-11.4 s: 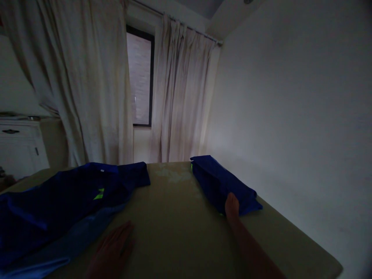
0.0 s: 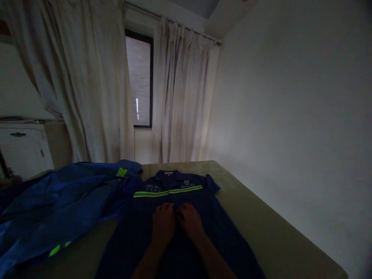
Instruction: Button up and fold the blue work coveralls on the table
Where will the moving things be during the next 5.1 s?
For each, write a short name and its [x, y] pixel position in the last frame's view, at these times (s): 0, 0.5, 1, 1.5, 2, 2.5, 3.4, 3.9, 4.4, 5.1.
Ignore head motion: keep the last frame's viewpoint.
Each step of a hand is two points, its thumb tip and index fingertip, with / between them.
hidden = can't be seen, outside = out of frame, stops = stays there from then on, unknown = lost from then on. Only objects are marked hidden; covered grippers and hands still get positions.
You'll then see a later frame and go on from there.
navy short-sleeved work garment with neon stripes: [176, 222] [176, 234] [176, 229] [176, 226] [178, 227] [177, 227] [180, 231] [182, 233] [178, 234] [177, 234]
left hand: [171, 211]/[174, 206] [171, 213]/[176, 205] [172, 212]/[179, 205] [171, 211]/[177, 203] [170, 213]/[174, 198] [173, 216]/[176, 201] [178, 224]/[181, 229] [182, 233]/[183, 230] [192, 246]/[182, 257] [193, 246]/[188, 258]
right hand: [177, 214]/[175, 213] [177, 209]/[175, 210] [179, 207]/[175, 211] [177, 209]/[174, 211] [179, 206]/[180, 209] [181, 204]/[180, 206] [182, 236]/[179, 239] [185, 230]/[188, 226] outside outside

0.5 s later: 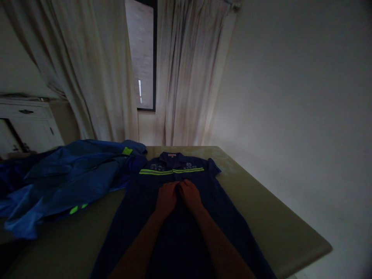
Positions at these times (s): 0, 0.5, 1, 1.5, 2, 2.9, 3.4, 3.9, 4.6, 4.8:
left hand: [174, 189]/[179, 183] [175, 188]/[181, 183] [174, 187]/[179, 181] [173, 189]/[177, 177] [176, 192]/[179, 179] [180, 198]/[183, 203] [184, 205]/[185, 203] [193, 216]/[184, 224] [194, 216]/[189, 224] [196, 209]/[189, 219]
right hand: [180, 186]/[178, 187] [181, 185]/[178, 187] [180, 186]/[177, 187] [182, 184]/[182, 186] [184, 182]/[183, 183] [184, 207]/[181, 210] [187, 203]/[189, 200] [191, 254]/[192, 246] [189, 247]/[189, 252] [193, 241]/[193, 244]

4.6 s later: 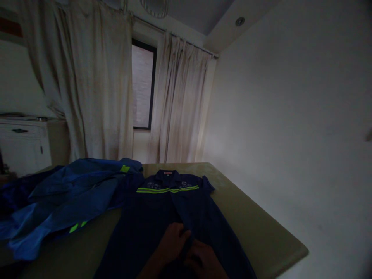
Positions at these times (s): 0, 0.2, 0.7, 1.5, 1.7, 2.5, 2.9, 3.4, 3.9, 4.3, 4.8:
left hand: [188, 230]/[184, 240] [190, 222]/[184, 234] [191, 232]/[193, 233] [163, 223]/[161, 210] [166, 221]/[161, 207] [166, 216]/[173, 206] [169, 215]/[176, 208] [170, 214]/[177, 208] [171, 216]/[178, 207] [170, 218]/[177, 209] [170, 217]/[175, 209]
right hand: [185, 260]/[185, 265] [188, 254]/[188, 258] [191, 243]/[193, 247] [178, 264]/[183, 260] [173, 227]/[180, 223] [177, 207]/[176, 199] [177, 205]/[173, 204] [178, 203]/[177, 200] stops

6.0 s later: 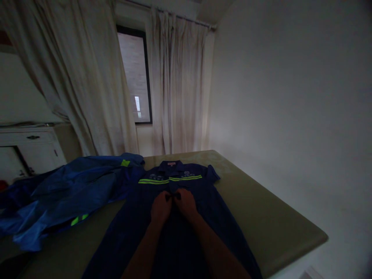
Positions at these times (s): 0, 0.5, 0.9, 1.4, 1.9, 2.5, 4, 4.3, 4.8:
left hand: [169, 199]/[171, 198] [166, 200]/[169, 200] [165, 200]/[169, 198] [167, 197]/[167, 193] [167, 198]/[169, 200] [167, 201]/[162, 191] [169, 207]/[174, 209] [170, 207]/[173, 208] [172, 205]/[170, 201]
right hand: [176, 197]/[174, 194] [173, 199]/[171, 196] [172, 198]/[170, 199] [173, 197]/[172, 196] [175, 194]/[172, 194] [175, 188]/[176, 184] [177, 204]/[176, 210] [179, 208]/[175, 207] [176, 206]/[175, 207]

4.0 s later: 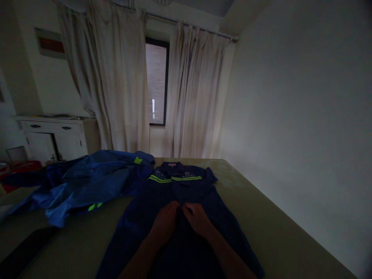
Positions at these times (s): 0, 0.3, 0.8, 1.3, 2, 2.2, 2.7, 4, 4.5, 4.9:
left hand: [175, 211]/[179, 213] [176, 210]/[179, 212] [178, 209]/[177, 205] [177, 213]/[180, 211] [173, 210]/[176, 208] [179, 237]/[182, 233] [180, 249]/[187, 251] [181, 245]/[188, 246] [182, 248]/[188, 250] [184, 243]/[186, 249]
right hand: [183, 209]/[182, 215] [185, 213]/[181, 211] [182, 210]/[181, 211] [181, 209]/[180, 210] [192, 253]/[189, 244] [202, 240]/[198, 238] [191, 250]/[188, 249] [191, 243]/[188, 247] [190, 247]/[188, 249] [187, 248]/[188, 251]

